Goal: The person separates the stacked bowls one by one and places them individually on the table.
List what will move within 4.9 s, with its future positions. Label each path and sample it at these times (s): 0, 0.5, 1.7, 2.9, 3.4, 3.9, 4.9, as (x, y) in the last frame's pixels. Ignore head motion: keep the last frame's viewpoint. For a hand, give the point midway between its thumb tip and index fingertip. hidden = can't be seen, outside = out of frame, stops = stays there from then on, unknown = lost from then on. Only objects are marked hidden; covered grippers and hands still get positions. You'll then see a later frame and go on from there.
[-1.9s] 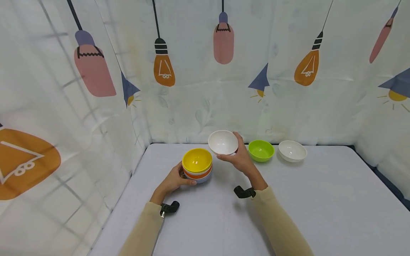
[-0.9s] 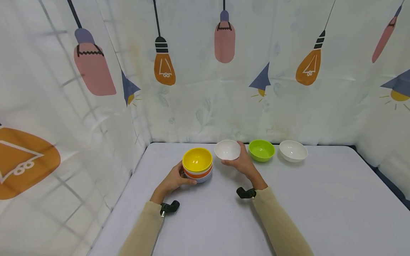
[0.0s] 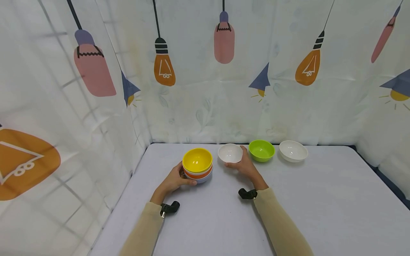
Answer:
right hand: (227, 155) (228, 153) (229, 151) (229, 150) (229, 151) (231, 150) (216, 147)

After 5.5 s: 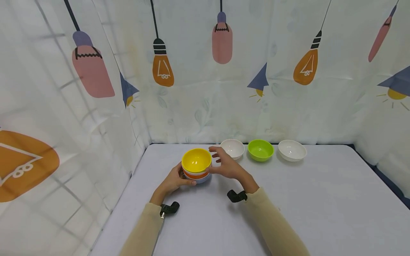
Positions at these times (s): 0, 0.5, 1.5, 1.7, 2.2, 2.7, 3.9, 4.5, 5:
yellow bowl: (197, 161) (197, 161) (196, 161) (196, 160) (196, 161) (196, 160) (204, 151) (209, 148) (221, 150)
right hand: (201, 159) (196, 162) (190, 163) (190, 162) (191, 162) (190, 161) (198, 152) (205, 149) (217, 150)

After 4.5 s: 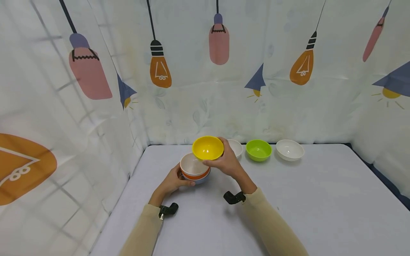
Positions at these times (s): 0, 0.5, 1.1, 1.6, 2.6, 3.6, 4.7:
yellow bowl: (208, 149) (219, 150) (247, 157) (267, 168) (285, 170) (295, 172) (305, 172)
right hand: (203, 150) (215, 151) (243, 158) (264, 168) (282, 171) (293, 175) (304, 174)

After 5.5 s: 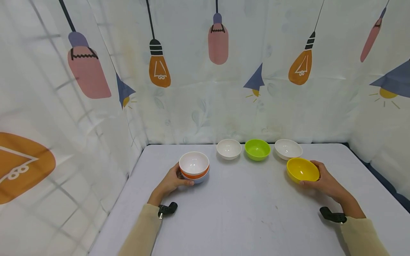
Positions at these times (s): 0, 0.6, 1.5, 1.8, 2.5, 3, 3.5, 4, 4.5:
right hand: (302, 173) (302, 173) (290, 163) (274, 166) (236, 170) (212, 168) (199, 166) (194, 166) (191, 165)

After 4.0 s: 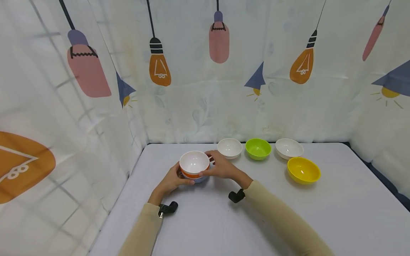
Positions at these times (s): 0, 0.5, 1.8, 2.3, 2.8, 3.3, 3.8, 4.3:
white bowl: (194, 163) (194, 162) (193, 161) (194, 159) (198, 157) (204, 157) (210, 157) (221, 160)
right hand: (195, 165) (191, 165) (189, 162) (189, 160) (193, 158) (200, 158) (206, 159) (217, 161)

